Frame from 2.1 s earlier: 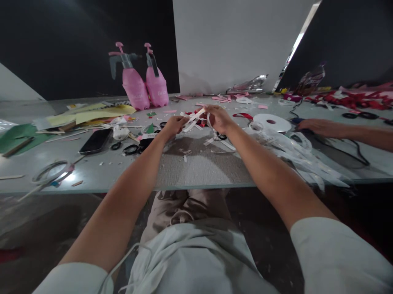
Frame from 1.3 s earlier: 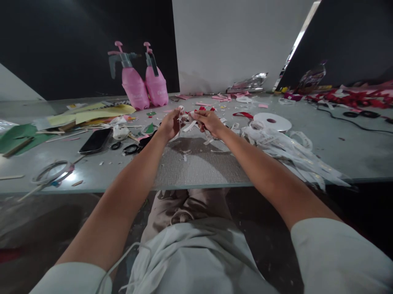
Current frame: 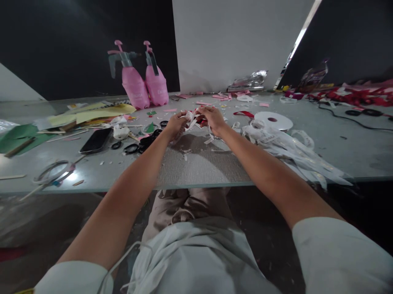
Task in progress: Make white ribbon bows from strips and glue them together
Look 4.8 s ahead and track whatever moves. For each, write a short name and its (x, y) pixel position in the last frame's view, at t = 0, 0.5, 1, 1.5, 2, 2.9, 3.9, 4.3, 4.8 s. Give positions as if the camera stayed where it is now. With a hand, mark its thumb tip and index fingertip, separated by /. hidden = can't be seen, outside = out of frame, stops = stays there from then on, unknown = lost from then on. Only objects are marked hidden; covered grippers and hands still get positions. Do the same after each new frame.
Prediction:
left hand: (190, 118)/(190, 116) (194, 123)/(194, 121) (195, 125)/(194, 115) (191, 125)/(192, 117) (186, 122)/(189, 115) (183, 113)/(186, 115) (179, 110)/(179, 110) (192, 119)/(191, 119) (190, 113)/(185, 116)
right hand: (195, 104)/(197, 112) (192, 113)/(193, 118) (190, 118)/(193, 122) (194, 121)/(195, 125) (194, 113)/(197, 120) (199, 113)/(199, 115) (206, 107)/(208, 101) (194, 119)/(195, 122) (192, 118)/(197, 123)

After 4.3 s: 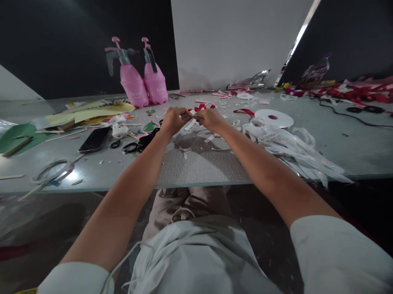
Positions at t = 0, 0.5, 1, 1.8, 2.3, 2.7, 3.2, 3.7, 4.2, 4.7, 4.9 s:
white ribbon strip: (192, 117) (191, 115) (194, 114) (188, 117) (188, 117) (192, 120) (193, 113) (190, 114) (194, 114) (194, 105) (194, 96)
left hand: (192, 117)/(190, 117) (190, 111)/(184, 114) (174, 105)/(173, 105) (180, 96)/(188, 109) (185, 100)/(194, 118) (192, 115)/(195, 108) (180, 109)/(185, 110) (181, 112)/(186, 111) (199, 115)/(200, 112) (186, 95)/(186, 113) (176, 88)/(183, 108)
right hand: (193, 117)/(195, 121) (191, 116)/(196, 121) (210, 97)/(213, 106) (190, 118)/(191, 120) (191, 116)/(190, 113) (196, 113)/(197, 113) (207, 106)/(206, 109) (196, 111)/(196, 101) (190, 104)/(197, 115) (200, 92)/(207, 108) (206, 84)/(210, 103)

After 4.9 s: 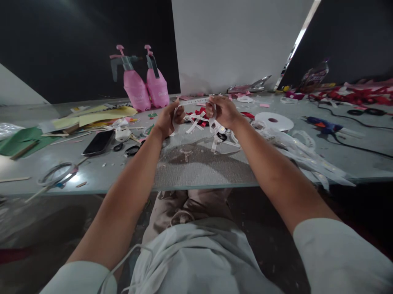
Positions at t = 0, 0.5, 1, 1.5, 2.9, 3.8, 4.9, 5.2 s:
white ribbon strip: (195, 100) (197, 95) (185, 112) (189, 116) (192, 118) (192, 114) stops
left hand: (177, 93)/(184, 112) (174, 92)/(185, 108) (164, 98)/(175, 103) unknown
right hand: (206, 89)/(210, 106) (214, 87)/(202, 98) (206, 90)/(201, 106) (191, 104)/(194, 115) (189, 114)/(194, 119) (192, 108)/(195, 116) (193, 106)/(196, 114) (193, 108)/(197, 111)

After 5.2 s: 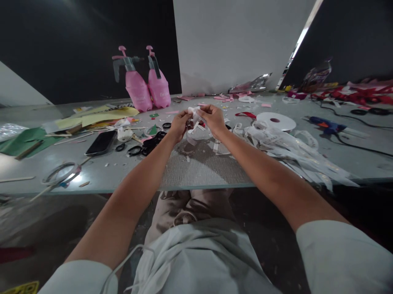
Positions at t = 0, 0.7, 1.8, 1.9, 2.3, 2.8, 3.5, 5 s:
white ribbon strip: (195, 114) (193, 114) (195, 116) (194, 116) (197, 116) (196, 120) (192, 128) (196, 116)
left hand: (194, 112)/(192, 115) (192, 110)/(190, 114) (196, 119)/(193, 114) (196, 119)/(193, 112) (196, 120)/(195, 110) (194, 120)/(195, 111) (194, 116)/(193, 113) (196, 115)/(189, 118)
right hand: (195, 108)/(199, 111) (193, 110)/(198, 116) (193, 113)/(196, 117) (192, 113)/(196, 117) (196, 110)/(200, 112) (190, 112)/(197, 118) (188, 121)/(194, 125) (197, 110)/(199, 109)

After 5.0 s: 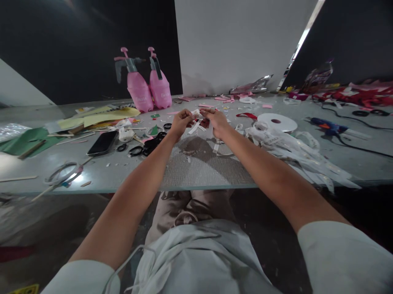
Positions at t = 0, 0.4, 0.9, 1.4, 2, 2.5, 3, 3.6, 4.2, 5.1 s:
white ribbon strip: (196, 117) (199, 116) (198, 113) (197, 117) (194, 119) (200, 118) (198, 119) (199, 118) (199, 117) (184, 113)
left hand: (197, 115)/(190, 118) (190, 110)/(186, 115) (202, 121)/(195, 121) (194, 114)/(189, 119) (188, 110)/(188, 109) (190, 116)/(193, 118) (196, 117)/(196, 114) (197, 122)/(201, 120) (201, 113)/(197, 120) (178, 96)/(187, 103)
right hand: (198, 110)/(199, 110) (205, 104)/(206, 105) (200, 108)/(202, 109) (208, 107)/(209, 105) (200, 110)/(201, 109) (218, 104)/(217, 106) (195, 109)/(202, 121) (199, 109)/(206, 119) (199, 109)/(205, 117) (204, 93)/(204, 107)

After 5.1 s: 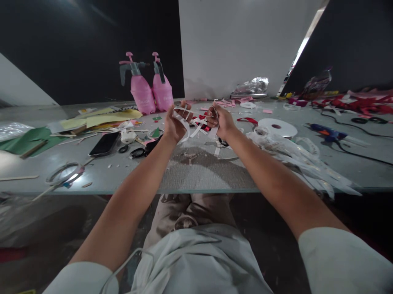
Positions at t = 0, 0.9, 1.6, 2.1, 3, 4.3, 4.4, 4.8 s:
white ribbon strip: (186, 117) (197, 122) (198, 119) (200, 122) (199, 122) (197, 122) stops
left hand: (181, 100)/(189, 107) (196, 115)/(192, 115) (203, 127)/(199, 111) (200, 126)/(200, 109) (199, 126)/(196, 110) (197, 120)/(195, 121) (197, 120)/(194, 121) (193, 114)/(187, 118)
right hand: (207, 97)/(206, 111) (199, 112)/(203, 118) (196, 115)/(201, 121) (197, 114)/(204, 119) (194, 123)/(201, 126) (198, 116)/(202, 119) (198, 116)/(202, 118) (198, 115)/(202, 113)

